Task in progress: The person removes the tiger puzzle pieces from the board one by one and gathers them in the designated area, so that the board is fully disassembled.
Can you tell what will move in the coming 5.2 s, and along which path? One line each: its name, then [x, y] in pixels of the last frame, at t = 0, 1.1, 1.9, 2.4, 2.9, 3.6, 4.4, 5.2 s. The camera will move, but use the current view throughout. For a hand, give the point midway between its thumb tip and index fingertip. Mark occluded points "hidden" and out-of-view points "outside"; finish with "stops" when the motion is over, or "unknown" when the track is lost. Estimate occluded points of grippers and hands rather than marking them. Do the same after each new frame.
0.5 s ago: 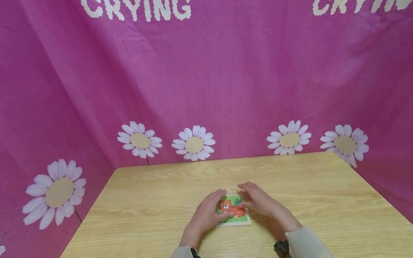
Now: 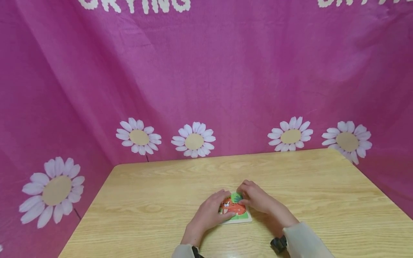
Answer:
green puzzle piece with dark leaves: [237, 197] [236, 197] [236, 196] [237, 197] [238, 196] [243, 195] [252, 193] [258, 194]
right hand: [239, 194] [239, 193] [240, 191] [240, 190] [240, 189] [246, 188] [254, 187] [260, 188]

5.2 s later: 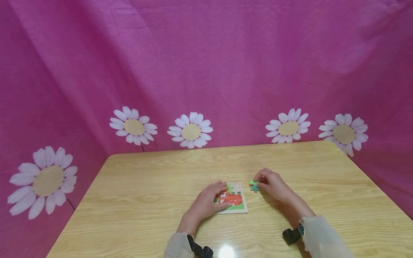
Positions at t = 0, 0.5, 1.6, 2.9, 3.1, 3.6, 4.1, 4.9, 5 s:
right hand: [256, 180] [256, 181] [240, 187] [236, 191] [236, 191] [236, 190] [236, 190] [241, 187] [243, 186]

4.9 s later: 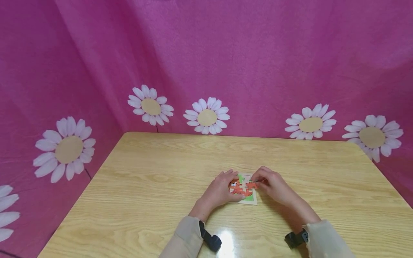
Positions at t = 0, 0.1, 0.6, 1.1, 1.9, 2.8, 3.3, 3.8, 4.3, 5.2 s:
orange tiger-back puzzle piece: [252, 185] [252, 185] [260, 185] [267, 184] [279, 184] [281, 184] stops
right hand: [254, 180] [255, 180] [262, 179] [268, 178] [281, 178] [283, 178] [281, 178] [280, 177] [260, 186] [248, 191]

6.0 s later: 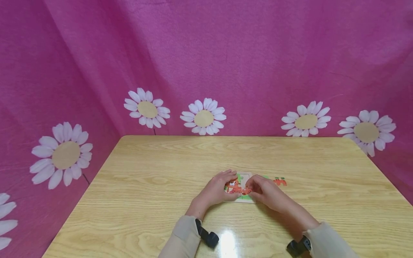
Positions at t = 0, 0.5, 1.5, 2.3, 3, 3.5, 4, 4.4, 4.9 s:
orange and green corner puzzle piece: [247, 194] [247, 194] [260, 190] [275, 186] [289, 185] [296, 184] stops
right hand: [249, 187] [249, 186] [263, 182] [276, 179] [289, 178] [296, 177] stops

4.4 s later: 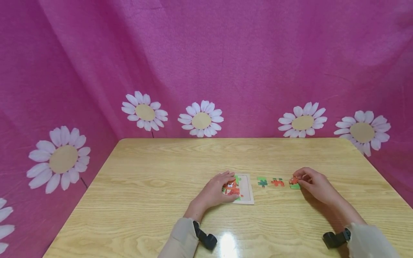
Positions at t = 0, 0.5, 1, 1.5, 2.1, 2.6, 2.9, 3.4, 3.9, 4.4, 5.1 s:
right hand: [294, 177] [293, 177] [292, 176] [288, 175] [278, 177] [261, 179] [249, 179] [241, 178] [239, 178] stops

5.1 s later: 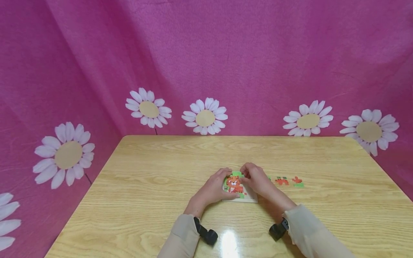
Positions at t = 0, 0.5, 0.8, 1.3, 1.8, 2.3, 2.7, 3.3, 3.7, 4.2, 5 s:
light green puzzle piece with tiger ear: [237, 176] [237, 175] [236, 175] [237, 175] [242, 178] [250, 181] [256, 183] [267, 189] [269, 191] stops
right hand: [242, 173] [243, 171] [242, 171] [244, 171] [249, 173] [256, 176] [263, 179] [272, 185] [274, 186] stops

